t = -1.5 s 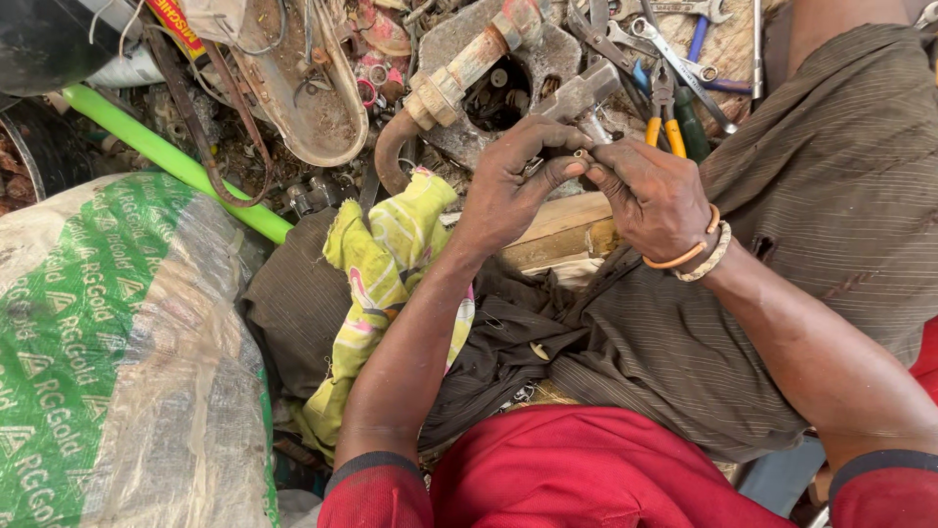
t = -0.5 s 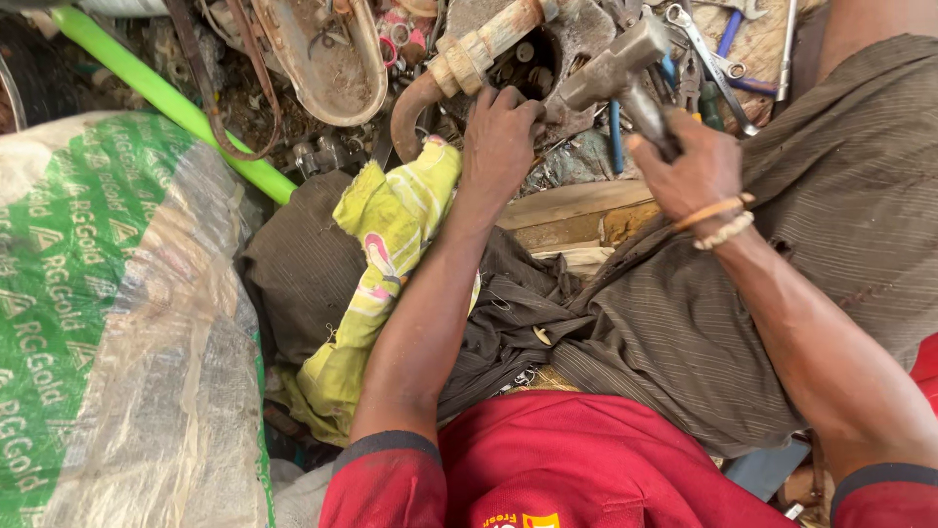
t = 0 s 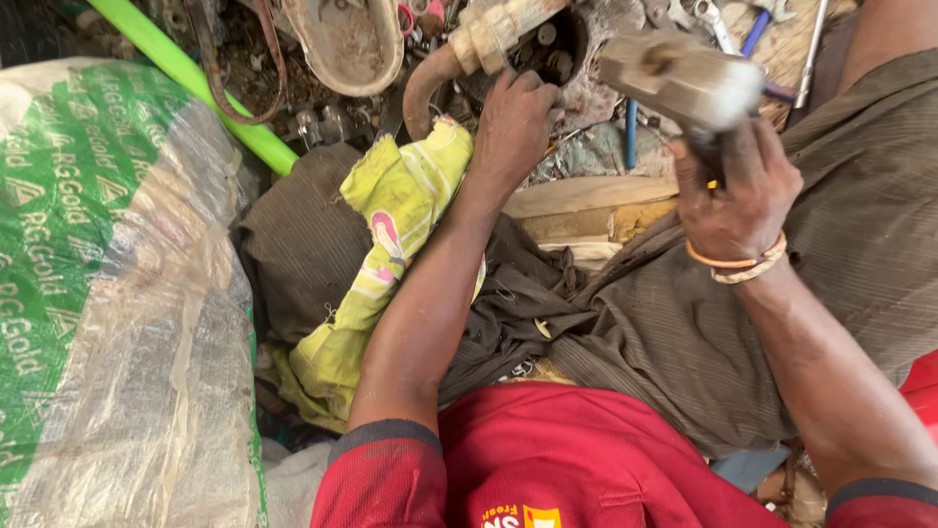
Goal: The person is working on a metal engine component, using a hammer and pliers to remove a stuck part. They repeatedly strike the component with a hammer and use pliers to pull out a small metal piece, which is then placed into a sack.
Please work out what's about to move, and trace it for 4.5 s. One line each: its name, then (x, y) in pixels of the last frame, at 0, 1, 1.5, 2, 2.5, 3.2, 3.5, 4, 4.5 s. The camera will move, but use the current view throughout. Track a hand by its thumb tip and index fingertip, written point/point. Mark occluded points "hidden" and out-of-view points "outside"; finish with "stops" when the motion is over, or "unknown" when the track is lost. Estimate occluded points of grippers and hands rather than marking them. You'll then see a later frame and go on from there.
steel hammer with metal handle: (689, 106) (663, 128) (667, 95) (638, 118) (662, 106) (670, 115) (647, 115) (650, 118) (637, 122)
left hand: (555, 112)/(552, 107) (558, 117)/(553, 112) (556, 122)/(553, 112) (555, 121)/(553, 114) (554, 120)/(552, 114) (557, 121)/(558, 111) (554, 122)/(556, 113) (558, 121)/(557, 111) (556, 118)/(554, 86)
right hand: (675, 142)/(712, 106) (662, 149)/(681, 121) (666, 144)/(699, 103) (648, 146)/(668, 107) (659, 141)/(685, 101) (664, 151)/(686, 106) (653, 148)/(672, 105) (652, 158)/(677, 118) (640, 159)/(661, 117)

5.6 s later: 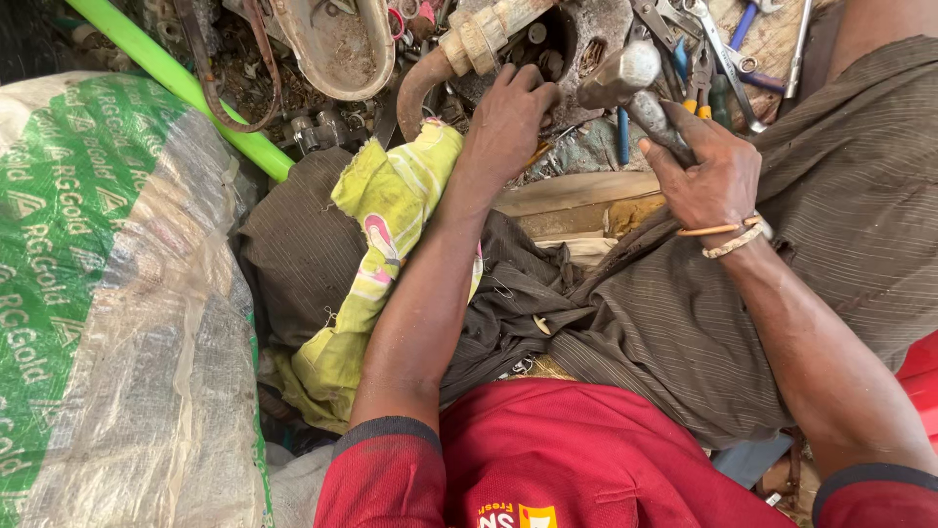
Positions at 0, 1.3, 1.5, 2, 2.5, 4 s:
steel hammer with metal handle: (642, 103) (621, 117) (628, 122) (631, 123) (624, 114) (657, 104)
left hand: (537, 111)/(552, 93) (542, 99)/(547, 97) (543, 105)/(544, 99) (534, 101)/(545, 99) (543, 101)/(547, 99) (561, 122)/(559, 97)
right hand: (644, 146)/(671, 104) (631, 152)/(653, 113) (635, 148)/(656, 106) (643, 150)/(661, 106) (641, 144)/(656, 103) (698, 66)/(682, 67)

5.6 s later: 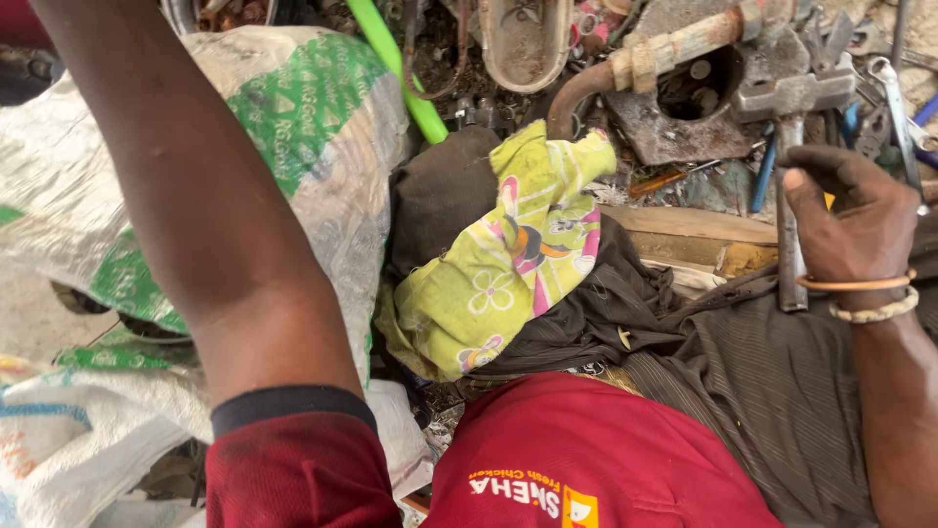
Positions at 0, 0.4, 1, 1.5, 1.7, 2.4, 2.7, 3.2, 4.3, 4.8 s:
steel hammer with metal handle: (791, 147) (791, 147) (795, 149) (823, 142) (907, 97) (805, 106) outside (808, 87) hidden (813, 96)
bent rusty pipe with coupling: (642, 63) (642, 63) (647, 61) (646, 89) (647, 66) (654, 107) (650, 110) (660, 105) stops
corroded brass valve fitting: (768, 15) (768, 15) (767, 6) (751, 5) outside (769, 62) (763, 61) (771, 72) (778, 60) (774, 54)
right hand: (785, 176)/(792, 157) (769, 176)/(808, 172) (740, 188)/(783, 175) (774, 188)/(797, 155) (822, 155)/(859, 143) (783, 159)/(802, 169) (887, 135)/(908, 146) (781, 151)/(807, 150) outside (740, 195)/(769, 193)

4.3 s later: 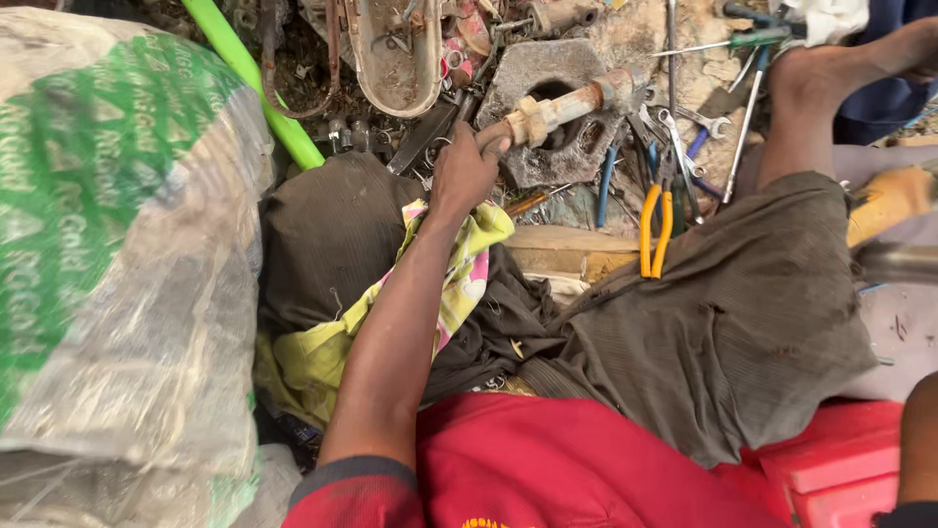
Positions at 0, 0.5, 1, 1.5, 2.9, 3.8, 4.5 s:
steel hammer with metal handle: hidden (650, 121) (702, 90) hidden (662, 135) stops
bent rusty pipe with coupling: (533, 120) (533, 113) (531, 114) (528, 120) (583, 119) (494, 162) outside
corroded brass valve fitting: (621, 88) (618, 82) (614, 76) hidden (573, 197) (573, 197) hidden
left hand: (502, 137)/(469, 128) (497, 144)/(469, 137) (498, 137)/(462, 120) (496, 148)/(476, 146) (536, 138)/(531, 125) (448, 313)/(426, 297) outside
right hand: (712, 38)/(733, 41) (606, 205)/(626, 203) (643, 178)/(663, 180) (663, 139)/(687, 121) (651, 141)/(652, 103) (372, 360)/(405, 249) outside

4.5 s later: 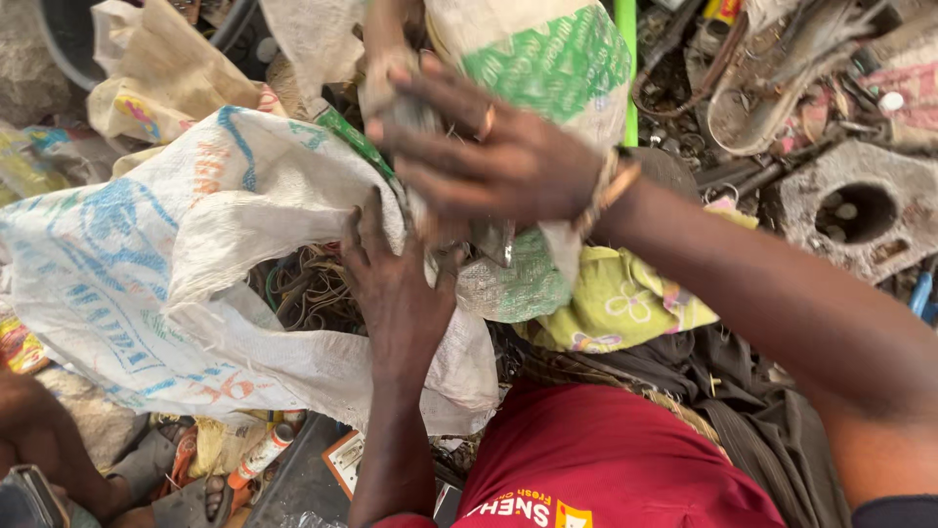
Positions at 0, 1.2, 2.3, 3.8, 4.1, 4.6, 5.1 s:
bent rusty pipe with coupling: (399, 81) (411, 36) stops
corroded brass valve fitting: hidden (808, 305) hidden outside stops
left hand: (453, 256)/(435, 231) (807, 303)/(843, 286) (760, 211)/(766, 196) unknown
right hand: (425, 194)/(397, 152) (814, 306)/(867, 311) (864, 280)/(927, 262) outside outside (867, 368)/(877, 348) (795, 354)/(800, 333)

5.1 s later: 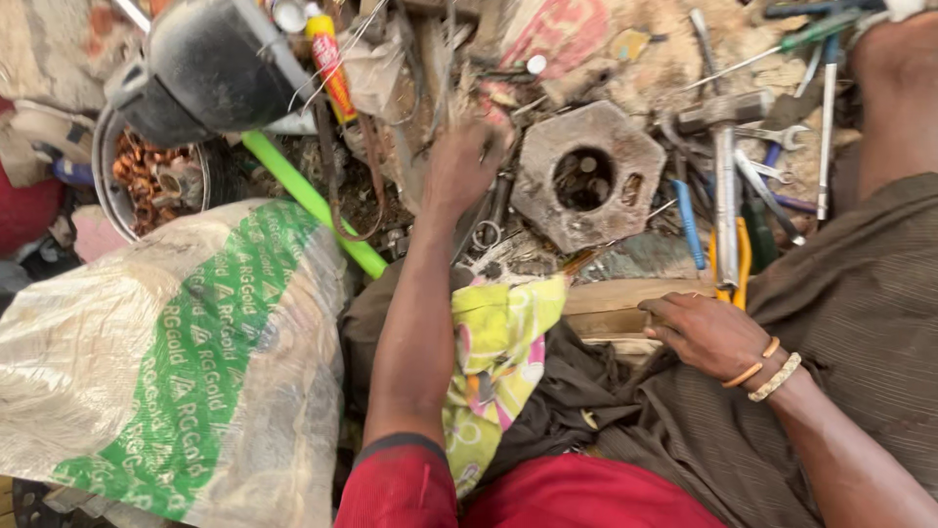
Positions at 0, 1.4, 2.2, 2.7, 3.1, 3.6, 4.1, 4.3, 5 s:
bundle of grey wires: (366, 41) (366, 41) (366, 41) (366, 41) (409, 98) (353, 139) (322, 158) (324, 137) (418, 99)
thin looped wire piece: hidden hidden (405, 87) (608, 129) hidden hidden hidden hidden hidden
left hand: (503, 139)/(500, 134) (554, 183)/(552, 171) (557, 171)/(556, 167) (557, 133)/(604, 105) (479, 101)/(487, 97) (370, 126)/(388, 108) (343, 133)/(376, 129) (344, 129)/(372, 130) (473, 104)/(469, 96)
right hand: (652, 333)/(644, 303) (649, 325)/(645, 298) (419, 96)/(437, 96) (606, 97)/(592, 121) (481, 29)/(482, 37) (517, 53)/(511, 50) (460, 140)/(441, 126) (451, 119)/(430, 102) (490, 78)/(492, 74)

